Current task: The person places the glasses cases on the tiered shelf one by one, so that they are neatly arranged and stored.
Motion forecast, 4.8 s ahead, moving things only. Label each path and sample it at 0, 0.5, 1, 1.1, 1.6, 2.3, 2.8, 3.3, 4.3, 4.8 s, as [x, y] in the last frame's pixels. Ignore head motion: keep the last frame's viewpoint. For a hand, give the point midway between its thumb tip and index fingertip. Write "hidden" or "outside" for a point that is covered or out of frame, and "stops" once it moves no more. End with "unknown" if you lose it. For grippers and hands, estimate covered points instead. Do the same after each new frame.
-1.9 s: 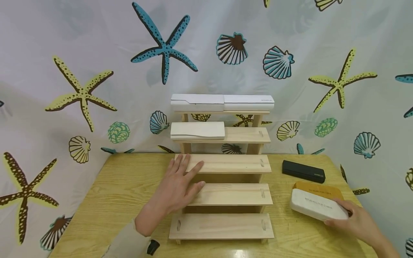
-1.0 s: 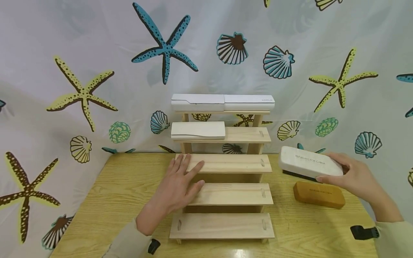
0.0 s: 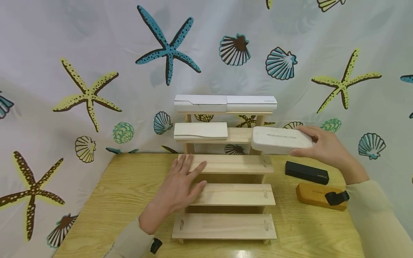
white rounded glasses case: [283, 140] [270, 134] [260, 132] [259, 131] [256, 131] stops
right hand: [272, 139] [260, 133] [252, 130] [251, 129] [249, 129] [247, 129] [246, 130] [247, 130] [294, 155] [310, 176]

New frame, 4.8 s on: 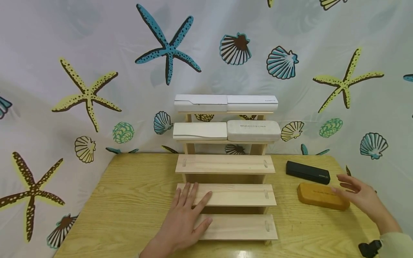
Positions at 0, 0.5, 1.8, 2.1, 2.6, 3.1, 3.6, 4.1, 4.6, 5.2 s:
orange glasses case: [323, 196] [323, 196] [322, 197] [322, 197] [322, 194] [321, 183] [317, 178] [300, 171] [270, 169] [246, 166]
right hand: [311, 176] [313, 182] [309, 190] [309, 190] [310, 187] [307, 178] [304, 173] [289, 166] [262, 164] [241, 162]

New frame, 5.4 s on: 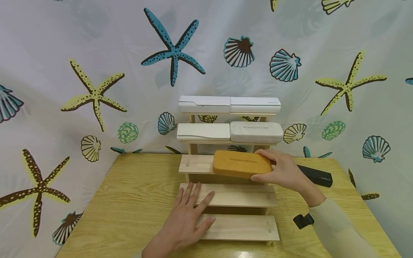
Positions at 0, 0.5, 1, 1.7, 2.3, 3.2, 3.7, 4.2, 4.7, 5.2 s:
orange glasses case: [243, 165] [227, 163] [214, 162] [207, 161] stops
right hand: [238, 161] [225, 159] [213, 158] [206, 157] [205, 156] [212, 155] [244, 155] [284, 158] [303, 165] [305, 169]

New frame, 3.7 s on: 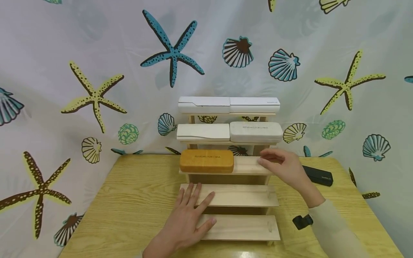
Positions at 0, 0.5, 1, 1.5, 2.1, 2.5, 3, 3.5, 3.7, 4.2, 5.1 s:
black glasses case: [316, 176] [316, 176] [316, 176] [316, 176] [312, 173] [312, 173] [310, 175] [308, 177] [309, 177] [310, 177] [309, 168]
right hand: [243, 154] [284, 158] [304, 165] [305, 168] [301, 169] [300, 170] [299, 173] [296, 177] [296, 178] [297, 176] [300, 167]

